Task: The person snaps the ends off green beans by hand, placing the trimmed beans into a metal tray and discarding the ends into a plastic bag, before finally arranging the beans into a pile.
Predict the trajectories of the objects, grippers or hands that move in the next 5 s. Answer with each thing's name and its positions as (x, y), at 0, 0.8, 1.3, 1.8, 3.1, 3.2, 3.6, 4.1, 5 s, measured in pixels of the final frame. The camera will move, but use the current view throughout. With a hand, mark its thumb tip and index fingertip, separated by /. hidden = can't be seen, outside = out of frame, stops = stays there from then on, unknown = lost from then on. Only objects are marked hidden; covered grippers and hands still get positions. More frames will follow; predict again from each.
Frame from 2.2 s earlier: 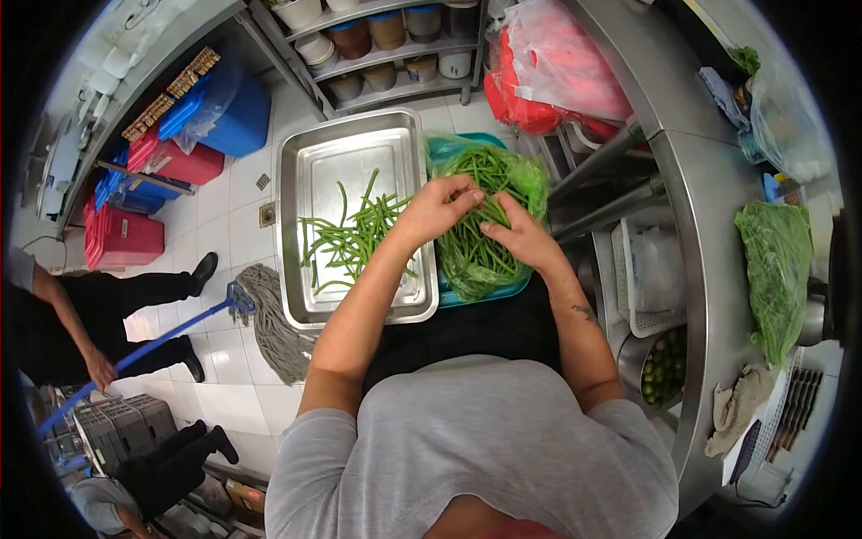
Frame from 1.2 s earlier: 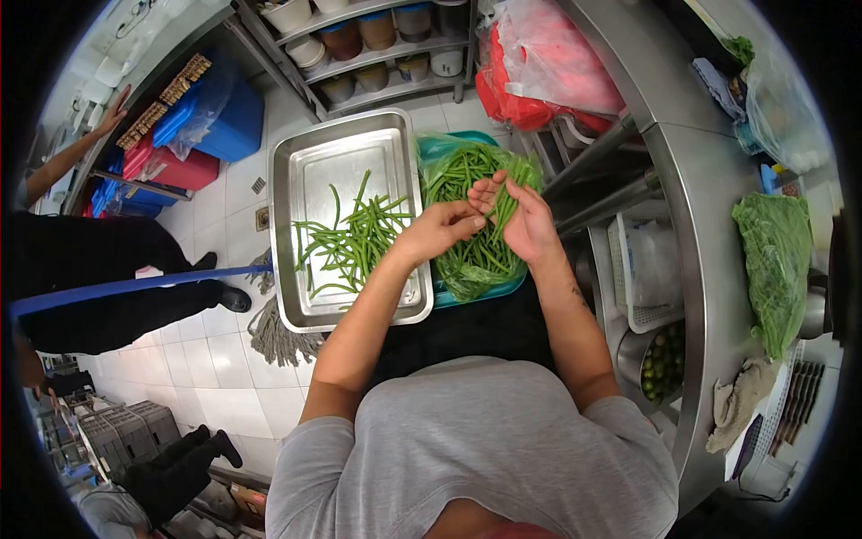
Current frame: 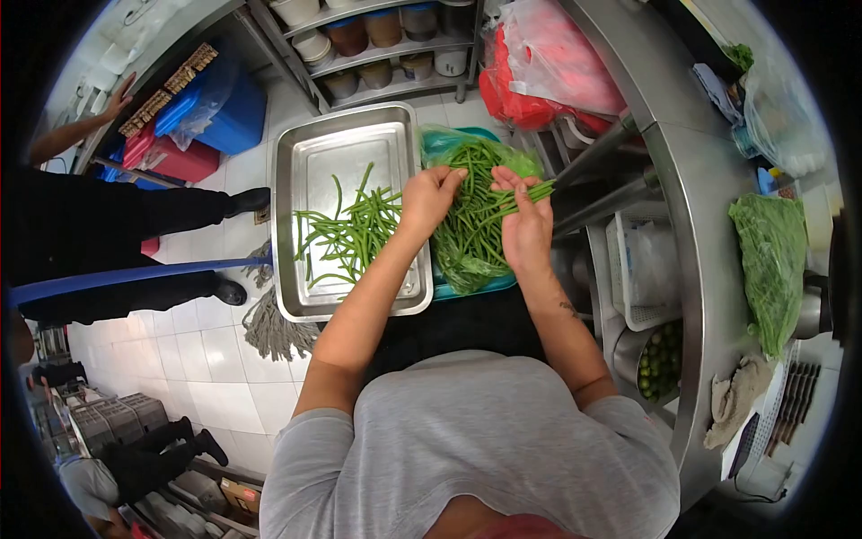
bunch of green beans: (521, 197) (509, 185) (520, 187) (487, 205) (476, 193) (480, 179) (475, 192) (492, 207) (475, 200)
left hand: (461, 177)/(450, 186) (462, 179)/(459, 192) (492, 212)/(485, 209) (452, 160)/(451, 150) (472, 206)/(479, 197) (476, 193)/(480, 187) (482, 194)/(484, 193) (439, 144)/(441, 153) (431, 185)/(456, 181)
right hand: (520, 183)/(520, 178) (521, 167)/(514, 165) (524, 172)/(517, 172) (498, 176)/(487, 175) (478, 277)/(474, 268) (484, 246)/(488, 226) (464, 210)/(462, 178) (481, 198)/(471, 192) (485, 176)/(478, 164)

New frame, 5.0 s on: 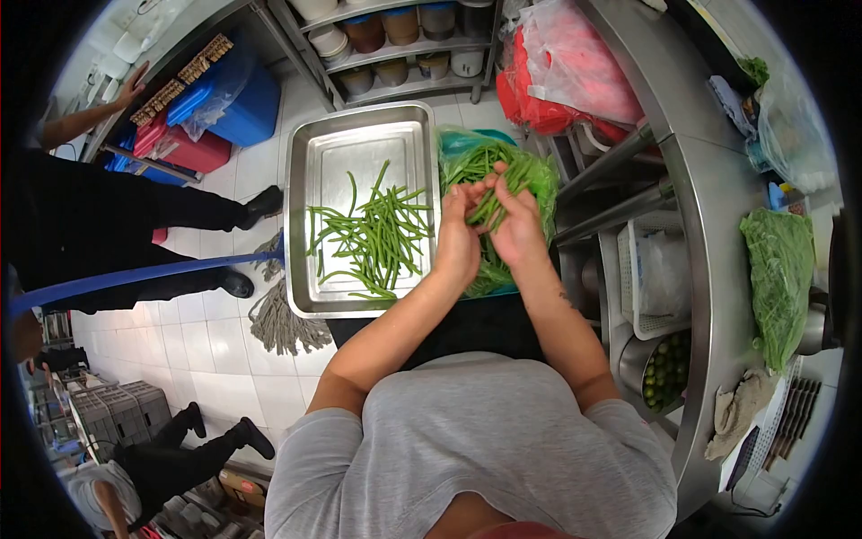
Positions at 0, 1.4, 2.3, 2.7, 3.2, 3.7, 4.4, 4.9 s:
bunch of green beans: (493, 203) (514, 204) (498, 211) (504, 211) (505, 204) (500, 197) stops
left hand: (450, 187)/(474, 184) (498, 198)/(503, 189) (486, 180)/(479, 177) (478, 211)/(480, 205) (480, 184)/(475, 180) (473, 183)/(465, 187) (490, 198)/(485, 196) (485, 179)/(486, 173)
right hand: (503, 180)/(497, 167) (505, 213)/(504, 224) (494, 219)/(499, 221) (506, 216)/(507, 225) (501, 212)/(494, 215) (491, 209)/(489, 200) (496, 204)/(509, 159) (502, 217)/(509, 176)

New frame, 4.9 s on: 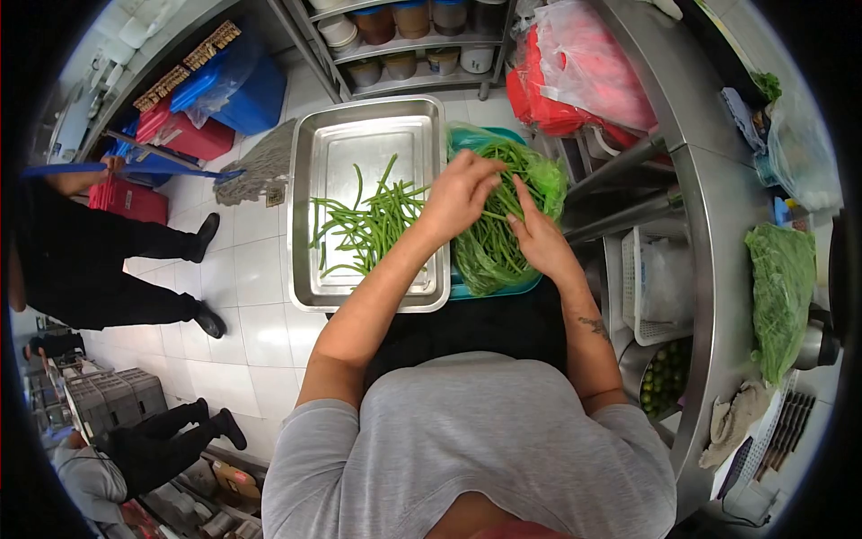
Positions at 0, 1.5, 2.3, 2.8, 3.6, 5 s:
bunch of green beans: (509, 199) (534, 185) (541, 183) (533, 187) (535, 185) (527, 203)
left hand: (497, 179)/(498, 173) (500, 209)/(493, 212) (484, 181)/(479, 186) (501, 204)/(493, 207) (514, 216)/(508, 219) (509, 203)/(503, 202)
right hand: (511, 218)/(520, 176) (530, 176)/(525, 168) (538, 172)/(536, 166) (527, 178)/(527, 170) (523, 176)/(525, 168) (521, 184)/(510, 197)

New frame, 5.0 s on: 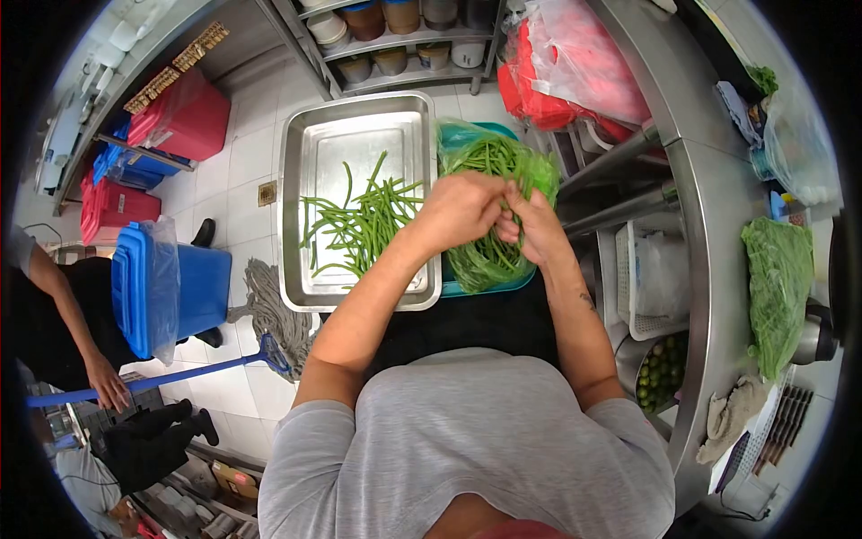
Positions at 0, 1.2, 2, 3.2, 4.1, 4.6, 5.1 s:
bunch of green beans: (517, 199) (529, 188) (542, 186) (539, 185) (425, 176) hidden hidden
pile of trimmed green beans: (364, 224) (364, 224) (364, 224) (364, 224) (364, 224) (361, 245) (363, 255)
left hand: (499, 200)/(493, 199) (478, 181)/(469, 183) (488, 201)/(479, 202) (515, 216)/(509, 229) (427, 202)/(426, 176) (358, 259)/(396, 216) (361, 240)/(346, 210)
right hand: (512, 180)/(500, 193) (540, 167)/(526, 166) (559, 167)/(540, 161) (552, 167)/(530, 163) (409, 191)/(402, 167) (395, 265)/(406, 222) (410, 262)/(391, 238)

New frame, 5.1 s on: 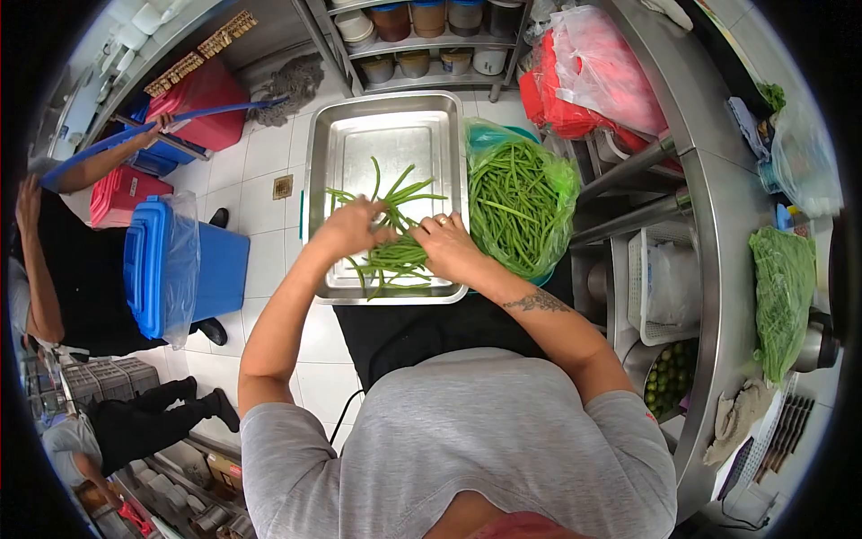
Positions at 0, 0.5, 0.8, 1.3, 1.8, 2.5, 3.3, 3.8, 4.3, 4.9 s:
pile of trimmed green beans: (393, 243) (402, 259) (402, 258) (399, 251) (404, 247) (396, 261) (438, 244) stops
bunch of green beans: hidden hidden hidden hidden hidden hidden hidden (532, 228) (528, 218) (522, 174)
left hand: (386, 231)/(373, 201) (408, 247)/(417, 237) (390, 278)/(402, 230) (350, 224)/(364, 198) (413, 274)/(422, 219) (392, 238)/(399, 216) (411, 217)/(417, 212) (507, 247)/(523, 245) (512, 230)/(526, 213) (534, 174)/(532, 161)
right hand: (433, 256)/(415, 231) (454, 256)/(435, 222) (428, 282)/(413, 228) (449, 251)/(431, 222) (431, 255)/(433, 215) (442, 240)/(413, 196) (486, 222)/(473, 210) (553, 239)/(546, 220) (546, 252)/(538, 209) (503, 191)/(508, 168)

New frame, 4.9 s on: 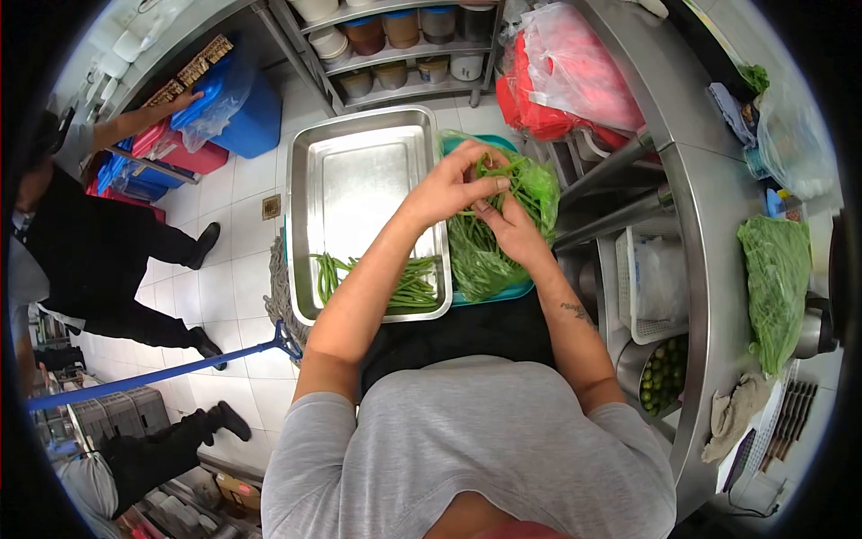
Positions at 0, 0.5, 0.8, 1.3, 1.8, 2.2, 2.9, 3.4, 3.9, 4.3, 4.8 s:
bunch of green beans: (493, 186) (486, 159) (475, 146) (479, 187) (489, 196) (487, 196) (491, 199) (490, 194) (490, 188) (501, 198) (490, 198)
left hand: (503, 187)/(501, 173) (490, 137)/(483, 132) (458, 103)/(455, 105) (473, 176)/(466, 179) (471, 182)/(465, 181) (475, 169)/(476, 147) (477, 193)/(468, 193) (465, 172)/(463, 168) (469, 183)/(468, 177) (476, 187)/(474, 186) (458, 196)/(480, 178)
right hand: (476, 205)/(481, 180) (491, 188)/(475, 179) (498, 185)/(484, 191) (483, 184)/(468, 194) (484, 190)/(475, 184) (476, 202)/(469, 193) (485, 204)/(474, 180) (483, 196)/(473, 199) (485, 191)/(479, 192) (496, 208)/(495, 203) (498, 209)/(504, 198)

